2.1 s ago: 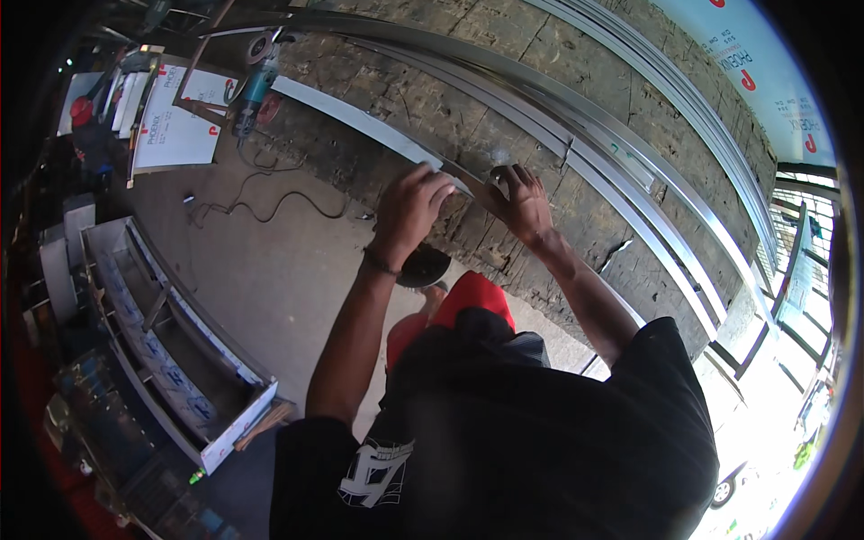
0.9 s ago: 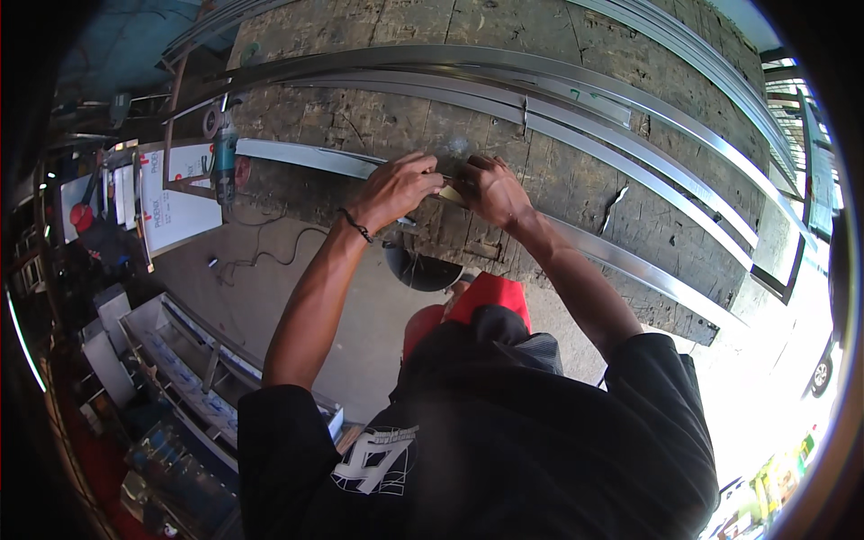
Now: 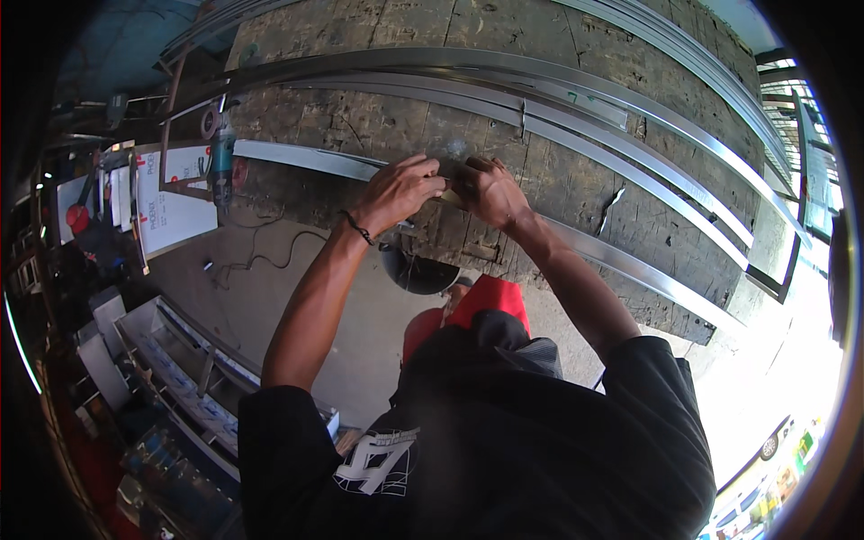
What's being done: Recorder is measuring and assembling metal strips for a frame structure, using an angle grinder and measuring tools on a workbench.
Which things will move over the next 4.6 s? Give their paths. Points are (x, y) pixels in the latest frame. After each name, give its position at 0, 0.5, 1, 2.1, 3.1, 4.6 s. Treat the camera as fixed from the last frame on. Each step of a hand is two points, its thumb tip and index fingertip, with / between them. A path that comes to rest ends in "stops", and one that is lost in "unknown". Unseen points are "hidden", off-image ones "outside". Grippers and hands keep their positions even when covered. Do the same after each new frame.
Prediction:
left hand: (438, 187)/(438, 182) (442, 187)/(442, 182) (441, 188)/(440, 182) (417, 176)/(414, 171) (421, 223)/(426, 215) (379, 343)/(384, 342)
right hand: (458, 184)/(458, 173) (460, 187)/(457, 174) (458, 184)/(456, 171) (453, 184)/(448, 172) (380, 164)/(382, 159) (399, 207)/(392, 205)

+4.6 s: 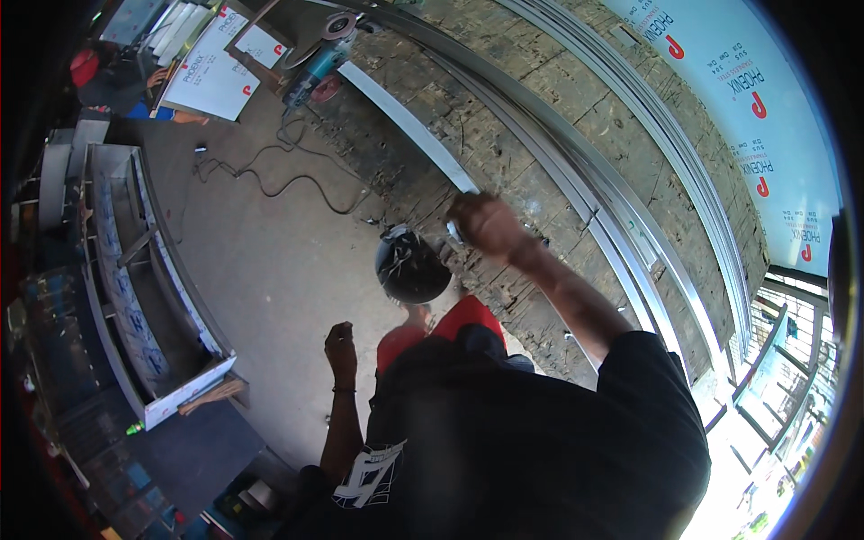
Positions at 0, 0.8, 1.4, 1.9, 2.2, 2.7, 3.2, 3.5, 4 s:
strip of protective film: hidden hidden (438, 154) (438, 154) (437, 154) (423, 143) (350, 15) (370, 104) (418, 272)
left hand: (347, 320)/(350, 322) (507, 225)/(493, 228) (514, 221)/(500, 240) (514, 220)/(503, 238) (515, 221)/(505, 239) (514, 222)/(511, 236) (513, 223)/(513, 234) (434, 217)/(434, 214) (406, 262)/(414, 277)
right hand: (460, 219)/(455, 214) (479, 193)/(480, 189) (459, 130)/(455, 122) (423, 93)/(422, 83) (450, 143)/(440, 134) (434, 146)/(433, 139) (364, 27)/(371, 26) (381, 124)/(384, 123) (427, 281)/(426, 272)

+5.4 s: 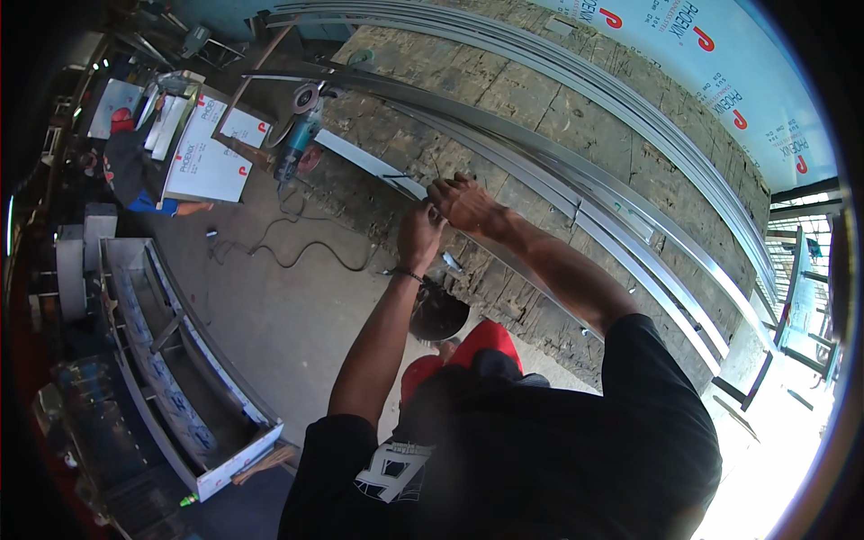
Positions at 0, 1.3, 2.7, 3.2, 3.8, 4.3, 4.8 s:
strip of protective film: hidden hidden (381, 176) (334, 160) (404, 285) hidden hidden
left hand: (446, 211)/(437, 206) (423, 299)/(417, 290) (377, 160)/(370, 169) (314, 149)/(317, 159) (403, 304)/(409, 291) (342, 274)/(347, 268) (358, 259)/(366, 260)
right hand: (437, 203)/(436, 189) (439, 200)/(436, 196) (427, 220)/(436, 185) (433, 214)/(440, 185) (398, 158)/(400, 149) (390, 246)/(393, 242) (425, 301)/(438, 287)

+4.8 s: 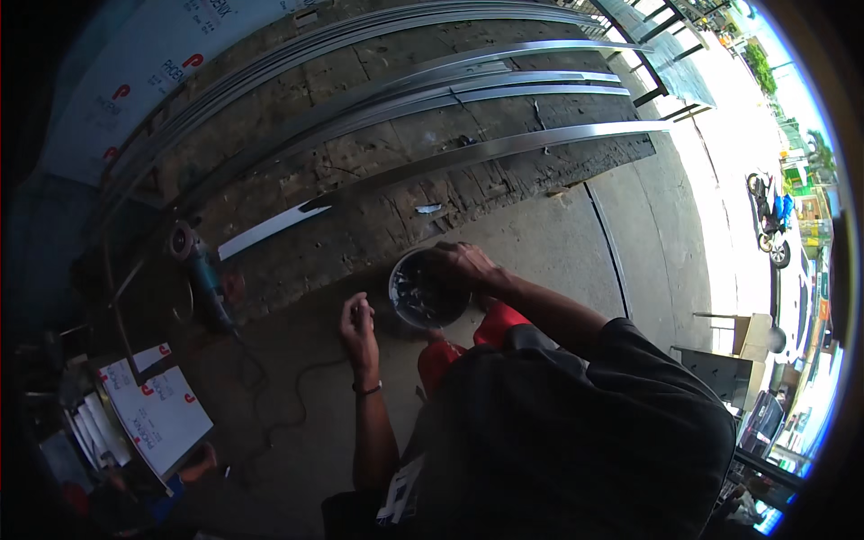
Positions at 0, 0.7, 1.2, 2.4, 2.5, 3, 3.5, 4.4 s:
long metal profile with white film: (452, 158) (476, 166) (465, 168) (504, 182) (510, 177) (486, 191) (478, 184) (468, 184)
left hand: (362, 297)/(367, 293) (486, 260)/(486, 260) (487, 289)/(488, 289) (482, 219)/(480, 226) (485, 211)/(480, 219) (454, 211)/(448, 214) (394, 224)/(391, 225) (405, 200)/(391, 191)
right hand: (439, 266)/(434, 248) (566, 143)/(567, 132) (567, 144)/(563, 132) (568, 156)/(562, 147) (553, 157)/(546, 153) (506, 168)/(500, 167) (417, 203)/(408, 197) (415, 198)/(406, 188)

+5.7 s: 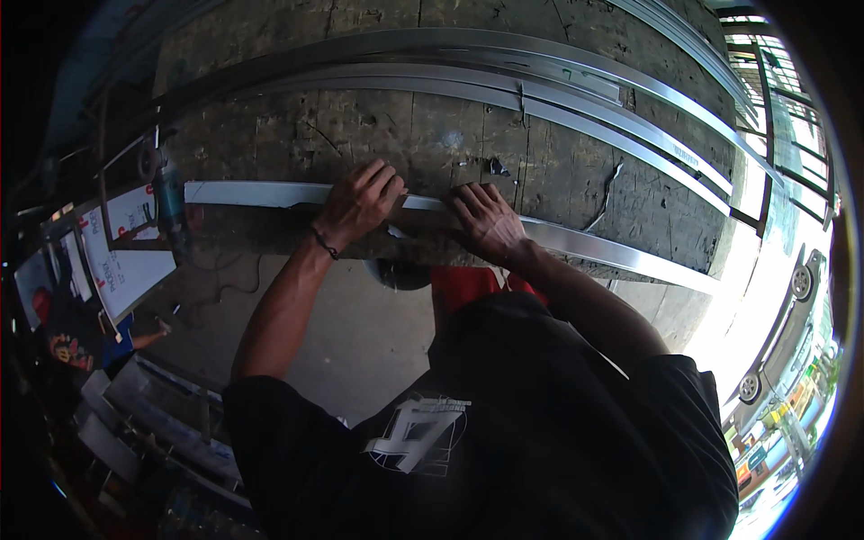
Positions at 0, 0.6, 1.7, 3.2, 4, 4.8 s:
long metal profile with white film: (443, 212) (437, 211) (434, 208) (461, 216) (465, 216) (435, 211)
left hand: (401, 188)/(395, 183) (387, 188)/(368, 191) (365, 278)/(363, 287) (400, 208)/(386, 190) (391, 197)/(382, 188) (299, 199)/(301, 211)
right hand: (449, 225)/(449, 195) (448, 227)/(449, 197) (450, 221)/(452, 188) (407, 198)/(403, 181) (400, 200)/(395, 187) (443, 229)/(445, 208)

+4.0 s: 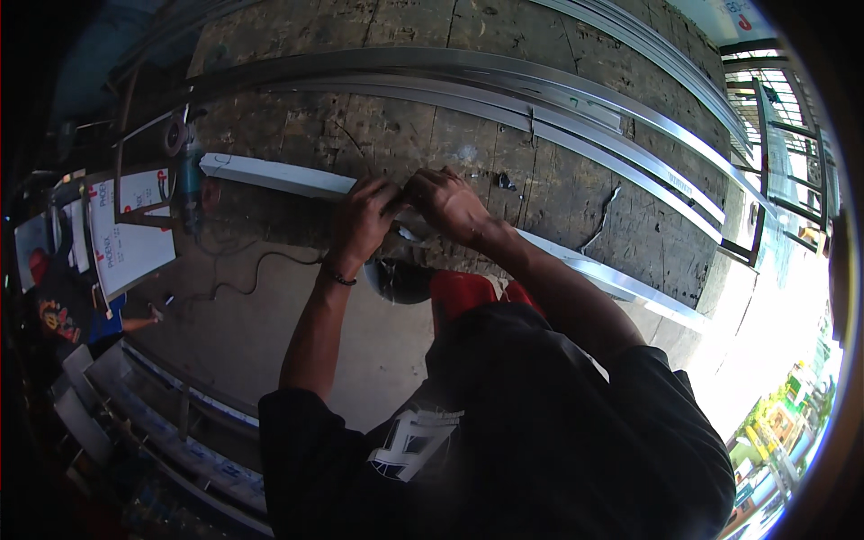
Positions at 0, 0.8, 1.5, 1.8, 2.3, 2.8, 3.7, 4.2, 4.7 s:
long metal profile with white film: (473, 224) (444, 220) (433, 221) (434, 225) (444, 226) (503, 254) (558, 267) (588, 229) (590, 228)
small cutter blade: hidden hidden hidden hidden hidden hidden hidden (550, 282) (582, 245)
strip of protective film: hidden (339, 198) (196, 240) (351, 294) (368, 274) hidden hidden hidden hidden
left hand: (406, 200)/(399, 190) (319, 191)/(319, 204) (166, 250)/(175, 247) (326, 282)/(326, 284) (379, 277)/(377, 279) (440, 230)/(461, 251) (448, 259)/(456, 260) (556, 275)/(541, 278) (587, 235)/(580, 233)
right hand: (414, 203)/(411, 191) (450, 237)/(454, 217) (447, 241)/(450, 218) (449, 242)/(451, 218) (449, 242)/(451, 215) (453, 240)/(457, 212) (627, 299)/(633, 293) (643, 242)/(647, 249) (644, 239)/(646, 251)

